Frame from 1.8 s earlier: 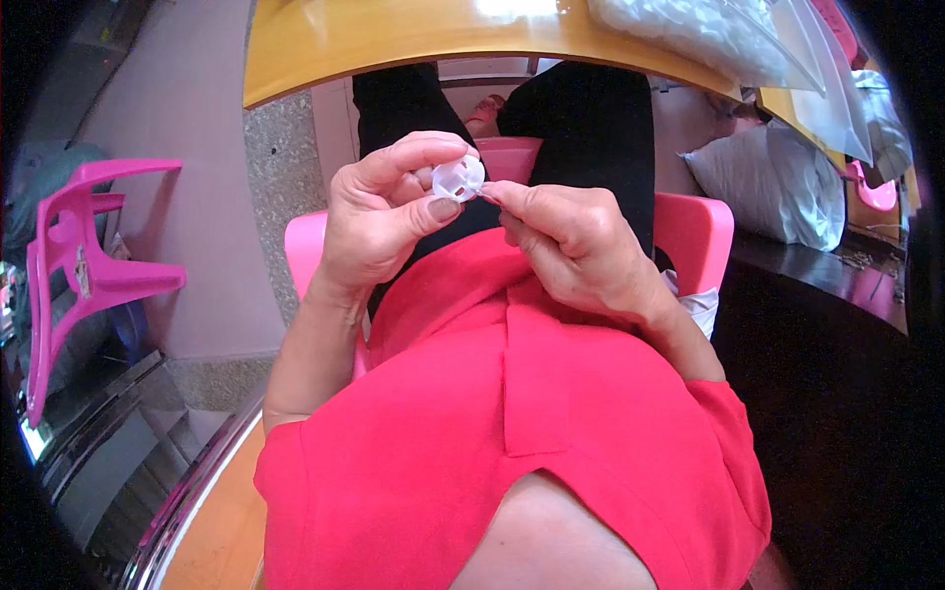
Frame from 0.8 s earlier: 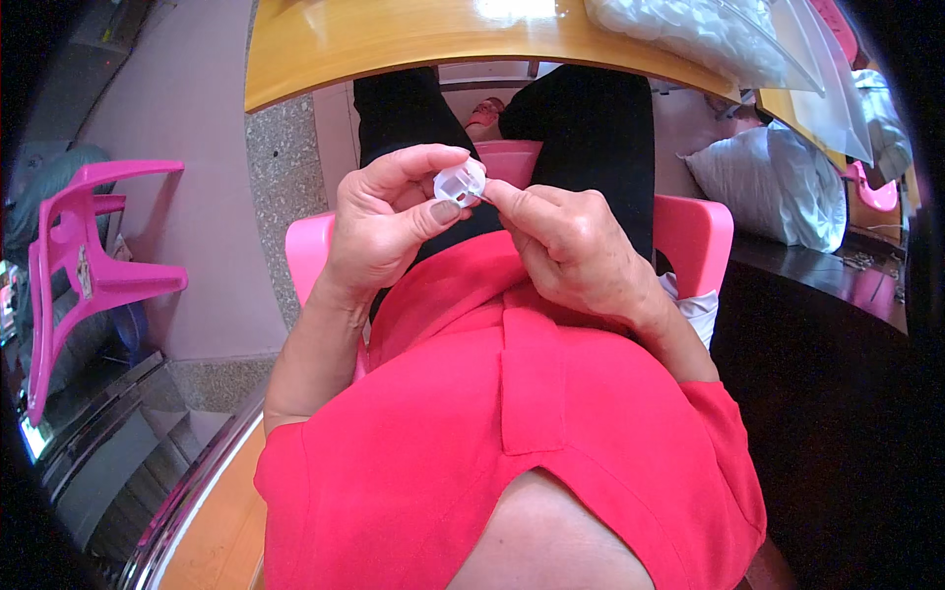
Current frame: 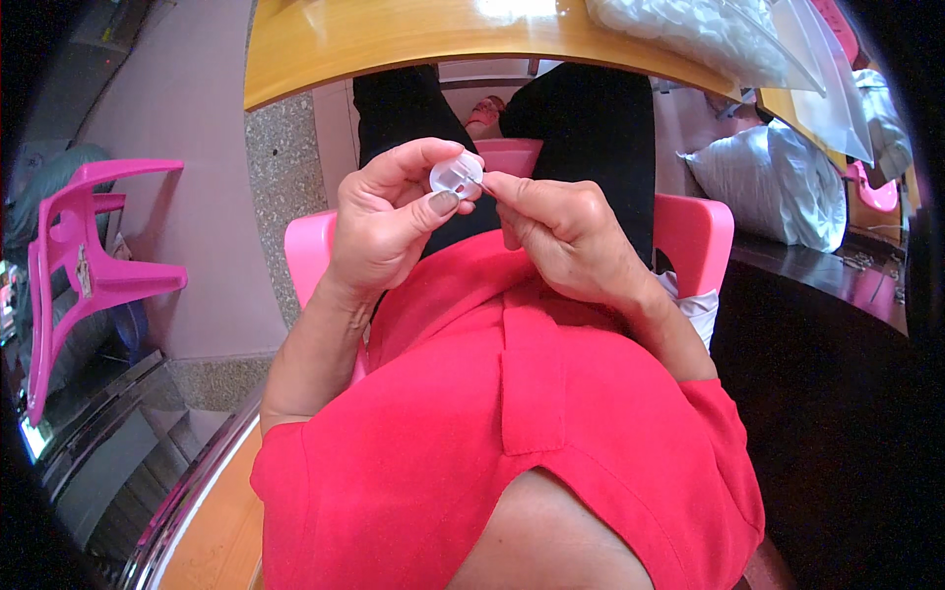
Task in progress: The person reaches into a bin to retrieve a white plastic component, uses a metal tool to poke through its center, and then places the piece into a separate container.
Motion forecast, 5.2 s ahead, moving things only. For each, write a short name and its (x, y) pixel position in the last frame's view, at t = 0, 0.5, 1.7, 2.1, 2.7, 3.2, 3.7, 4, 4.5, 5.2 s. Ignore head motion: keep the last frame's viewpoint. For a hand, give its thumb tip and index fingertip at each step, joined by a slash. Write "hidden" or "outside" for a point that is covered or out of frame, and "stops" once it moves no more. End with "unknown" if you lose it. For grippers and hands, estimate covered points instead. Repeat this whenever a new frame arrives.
thin metal poking tool: (478, 184) (488, 178) (488, 179) (490, 198) (486, 184) (488, 188) (484, 180) (484, 177) (474, 179) (487, 202)
round white plastic component: (456, 176) (466, 169) (473, 179) (480, 198) (467, 178) (472, 184) (463, 168) (463, 166) (461, 168) (477, 192)
left hand: (452, 203)/(457, 148) (453, 182)/(465, 143) (459, 184)/(472, 153) (468, 203)/(481, 177) (443, 177)/(461, 150) (461, 186)/(471, 163) (455, 178)/(462, 139) (456, 180)/(459, 140) (462, 184)/(460, 145) (478, 203)/(483, 176)
right hand: (508, 215)/(487, 194) (515, 210)/(494, 182) (520, 219)/(514, 196) (535, 224)/(506, 211) (527, 217)/(510, 196) (517, 225)/(516, 205) (518, 207)/(497, 197) (510, 202)/(486, 199) (503, 217)/(491, 202) (520, 237)/(518, 220)

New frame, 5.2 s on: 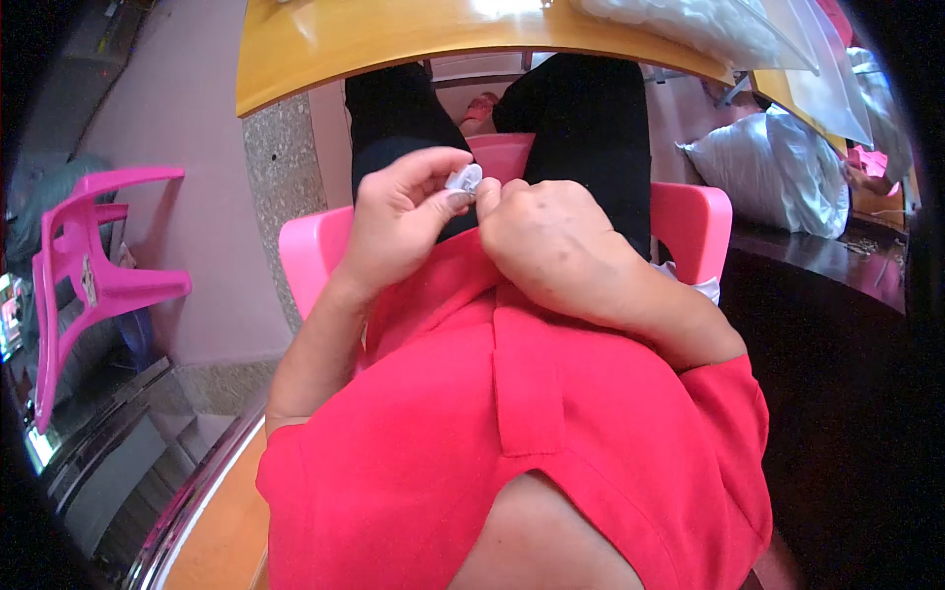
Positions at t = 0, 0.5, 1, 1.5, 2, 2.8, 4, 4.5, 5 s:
thin metal poking tool: (474, 193) (475, 175) (477, 188) (520, 146) (532, 154) (535, 166) (501, 117) (444, 169) (439, 166)
round white plastic component: (464, 183) (456, 169) (465, 181) (444, 160) hidden hidden hidden hidden hidden
round white plastic component: hidden hidden hidden hidden hidden hidden (456, 153) (418, 149) (421, 154)
left hand: (464, 194)/(469, 167) (437, 170)/(456, 143) (453, 180)/(471, 162) (416, 149)/(443, 134) unknown
right hand: (508, 226)/(506, 210) (525, 205)/(508, 184) (509, 221)/(513, 201) (563, 169)/(546, 161) (571, 182)/(544, 172) (569, 189)/(557, 185) (474, 151)/(465, 142) (487, 207)/(455, 162) (482, 198)/(452, 158)

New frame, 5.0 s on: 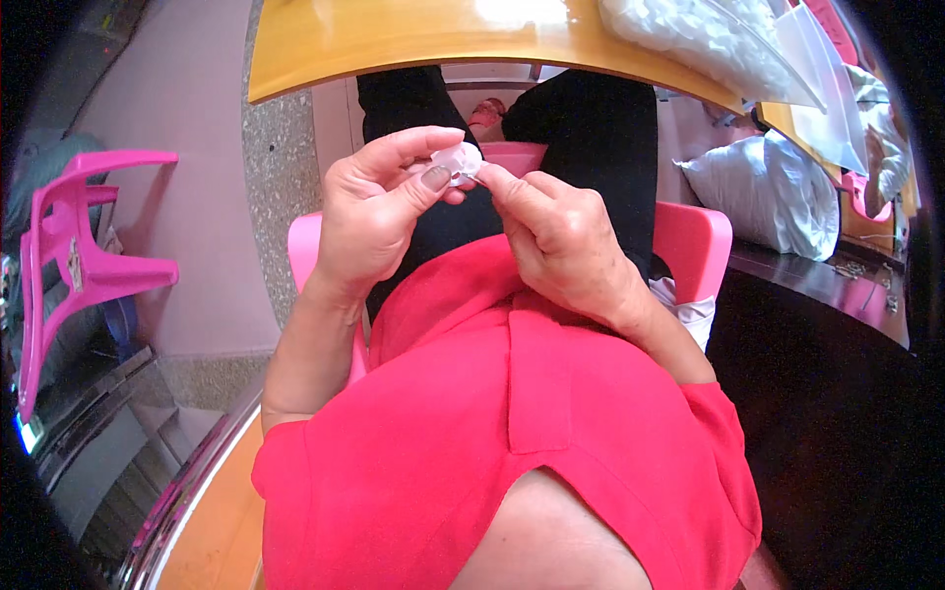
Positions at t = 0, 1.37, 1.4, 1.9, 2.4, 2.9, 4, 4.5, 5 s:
thin metal poking tool: (471, 176) (485, 163) (486, 163) (485, 160) (487, 177) (498, 165) (486, 172) (481, 171) (483, 183)
round white plastic component: (458, 162) (462, 153) (462, 153) (468, 160) (476, 177) (468, 166) (466, 157) (470, 167) (473, 177)
left hand: (445, 173)/(454, 135) (449, 160)/(456, 126) (450, 161)/(457, 127) (461, 168)/(464, 134) (470, 187)/(476, 156) (456, 170)/(466, 137) (458, 173)/(456, 131) unknown
right hand: (511, 211)/(487, 169) (522, 198)/(501, 160) (522, 200)/(501, 161) (519, 209)/(503, 160) (527, 216)/(513, 185) (540, 205)/(525, 182) (511, 199)/(487, 190) (507, 206)/(485, 191) (518, 223)/(520, 206)

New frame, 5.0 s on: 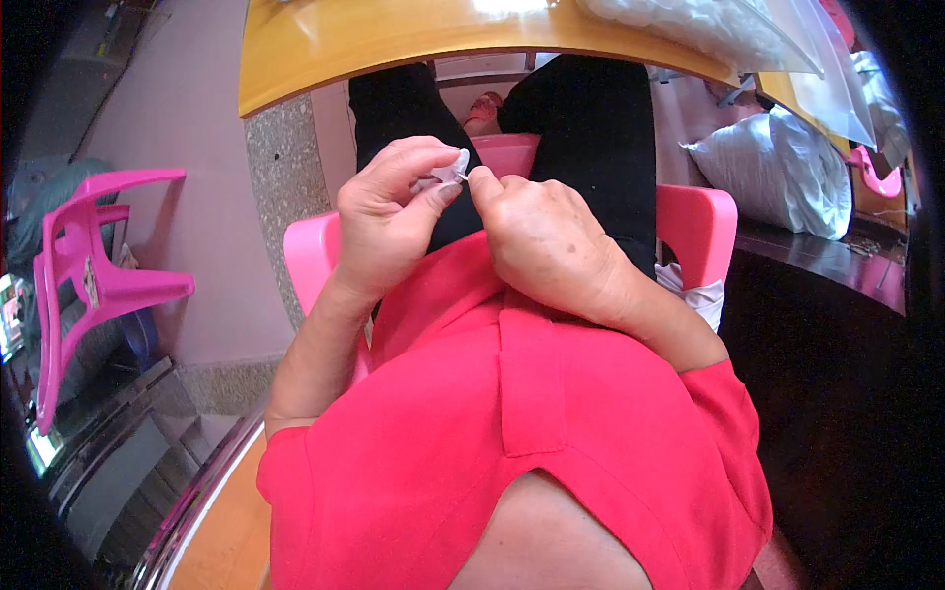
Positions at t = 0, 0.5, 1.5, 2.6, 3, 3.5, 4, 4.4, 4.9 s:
thin metal poking tool: (462, 177) (484, 179) (496, 188) (562, 146) (541, 155) (529, 131) (531, 132) (530, 147) (513, 147)
round white plastic component: (449, 171) (465, 171) (493, 178) (551, 139) (535, 145) (521, 117) (522, 125) (522, 141) (509, 136)
left hand: (451, 186)/(453, 157) (457, 182)/(462, 154) (490, 174)/(498, 164) (533, 132)/(540, 115) (519, 136)/(530, 122) (506, 114)/(513, 95) (504, 114)/(519, 104) (507, 131)/(520, 120) (498, 123)/(507, 116)
right hand: (500, 214)/(503, 196) (530, 209)/(508, 192) (527, 212)/(531, 190) (601, 187)/(604, 170) (586, 195)/(582, 176) (581, 177)/(572, 155) (567, 169)/(573, 171) (585, 179)/(570, 166) (551, 190)/(550, 170)

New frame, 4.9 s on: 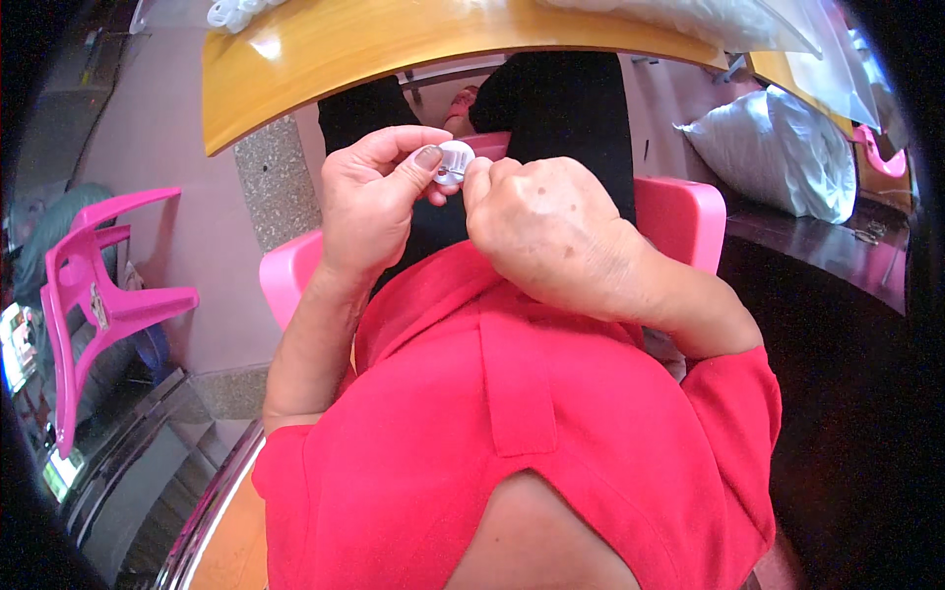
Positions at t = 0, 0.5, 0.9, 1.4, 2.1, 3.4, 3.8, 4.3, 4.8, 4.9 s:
thin metal poking tool: (456, 174) (501, 109) (518, 156) (518, 158) (525, 50) (411, 203) (416, 205) (411, 203) (418, 191) (425, 187)
round white plastic component: (452, 162) (335, 23) hidden hidden hidden hidden hidden hidden hidden hidden
round white plastic component: hidden hidden hidden hidden (496, 76) (384, 201) (387, 204) (386, 199) (391, 189) (393, 188)
left hand: (438, 150)/(449, 140) (313, 29)/(314, 7) unknown
right hand: (500, 216)/(498, 194) (553, 160)/(543, 138) (555, 192)/(549, 181) (551, 190)/(547, 184) (545, 97)/(500, 105) (457, 243)/(422, 199) (461, 246)/(427, 202) (451, 241)/(419, 203) (457, 229)/(428, 196) (467, 232)/(442, 191)

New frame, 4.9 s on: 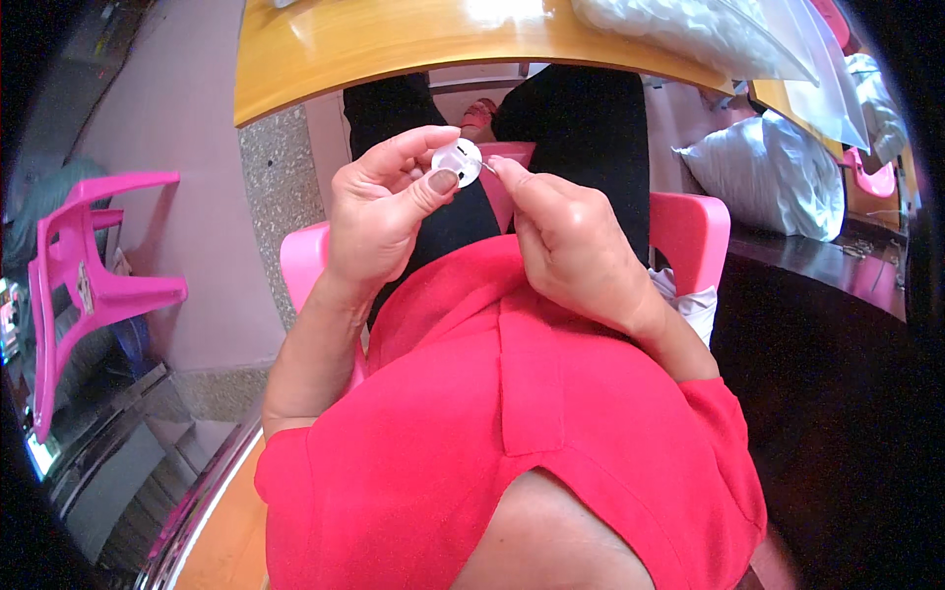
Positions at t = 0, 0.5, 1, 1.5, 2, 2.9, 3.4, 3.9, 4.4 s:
thin metal poking tool: (487, 165) (478, 166) (487, 183) (489, 168) (492, 177) (498, 172) (494, 180) (487, 178) (485, 191)
round white plastic component: (456, 162) (459, 165) (473, 181) (467, 165) (474, 176) stops
left hand: (452, 181)/(453, 136) (457, 184)/(455, 140) (470, 198)/(475, 161) (458, 177)/(463, 135) (468, 188)/(468, 146) (467, 196)/(472, 142) (472, 206)/(463, 145) unknown
right hand: (522, 211)/(503, 170) (523, 211)/(500, 168) (534, 216)/(516, 195) (539, 216)/(526, 193) (533, 221)/(524, 192) (543, 211)/(530, 195) (524, 211)/(501, 206) (518, 214)/(491, 206) (522, 219)/(501, 208)

